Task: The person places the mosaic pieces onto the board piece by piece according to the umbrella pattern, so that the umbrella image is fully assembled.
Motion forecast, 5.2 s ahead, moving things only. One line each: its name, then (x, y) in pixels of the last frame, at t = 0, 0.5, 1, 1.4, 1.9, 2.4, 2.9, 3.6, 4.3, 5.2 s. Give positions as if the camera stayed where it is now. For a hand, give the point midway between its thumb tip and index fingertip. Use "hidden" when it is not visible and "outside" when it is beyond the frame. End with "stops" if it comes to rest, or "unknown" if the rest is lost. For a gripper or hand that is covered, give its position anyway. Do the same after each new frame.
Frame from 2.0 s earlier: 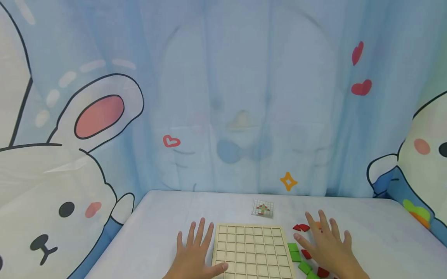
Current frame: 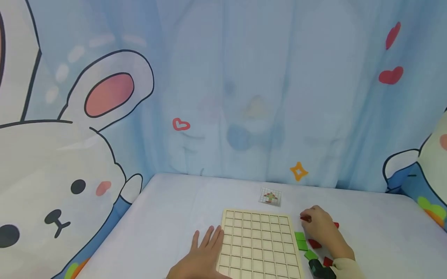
red triangle mosaic piece: (304, 218) (302, 218) (302, 221) (292, 211) (262, 210) (257, 219) (256, 224) stops
right hand: (310, 216) (311, 217) (312, 215) (302, 207) (273, 207) (268, 216) (266, 220) (264, 221) (270, 214) (330, 204)

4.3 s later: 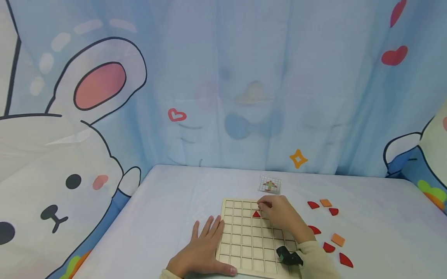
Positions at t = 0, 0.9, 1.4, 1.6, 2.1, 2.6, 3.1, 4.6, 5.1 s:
red quarter-circle mosaic piece: (334, 211) (334, 211) (334, 210) (334, 210) (337, 212) (331, 212) (297, 199) (246, 219) (247, 220)
right hand: (270, 203) (329, 192) (341, 206) (343, 209) (343, 213) (339, 210) (307, 193) (259, 214) (260, 215)

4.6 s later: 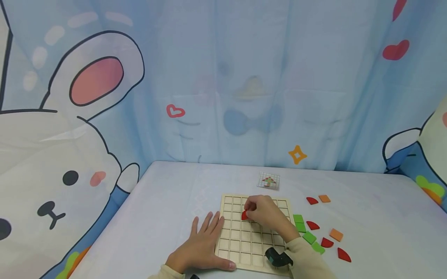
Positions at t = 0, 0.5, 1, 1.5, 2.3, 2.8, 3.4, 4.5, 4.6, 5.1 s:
right hand: (258, 210) (259, 211) (259, 212) (279, 193) (330, 187) (333, 196) (333, 196) (337, 202) (336, 201) (332, 194)

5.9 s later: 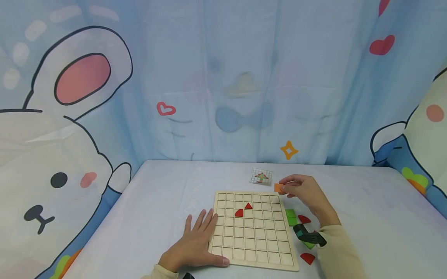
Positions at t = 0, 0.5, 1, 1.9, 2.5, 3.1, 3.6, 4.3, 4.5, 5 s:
orange square mosaic piece: (279, 188) (265, 195) (254, 203) (249, 211) stops
right hand: (290, 183) (276, 191) (266, 198) (261, 207) (259, 209) (267, 200) (291, 186) (312, 191) (313, 192) (315, 194)

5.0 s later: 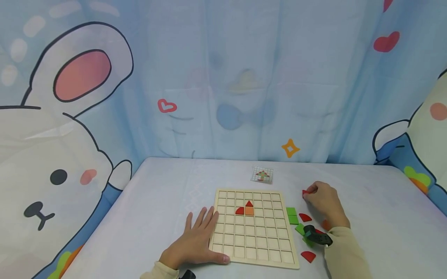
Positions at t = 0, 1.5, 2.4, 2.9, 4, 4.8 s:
red quarter-circle mosaic piece: (306, 193) (271, 196) (260, 209) stops
right hand: (316, 193) (281, 192) (270, 204) (269, 206) stops

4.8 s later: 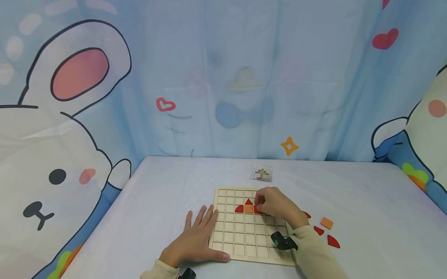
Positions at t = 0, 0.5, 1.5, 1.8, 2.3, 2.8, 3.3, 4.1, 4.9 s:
orange square mosaic piece: (249, 208) (249, 208) (249, 208) (249, 208) (249, 208) (249, 208) (249, 208) (249, 211) (249, 219)
green square mosaic piece: (290, 211) (290, 211) (290, 210) (291, 210) (262, 201) (249, 206) stops
right hand: (267, 205) (279, 197) (300, 207) (301, 205) (270, 198) (259, 204) (259, 203) stops

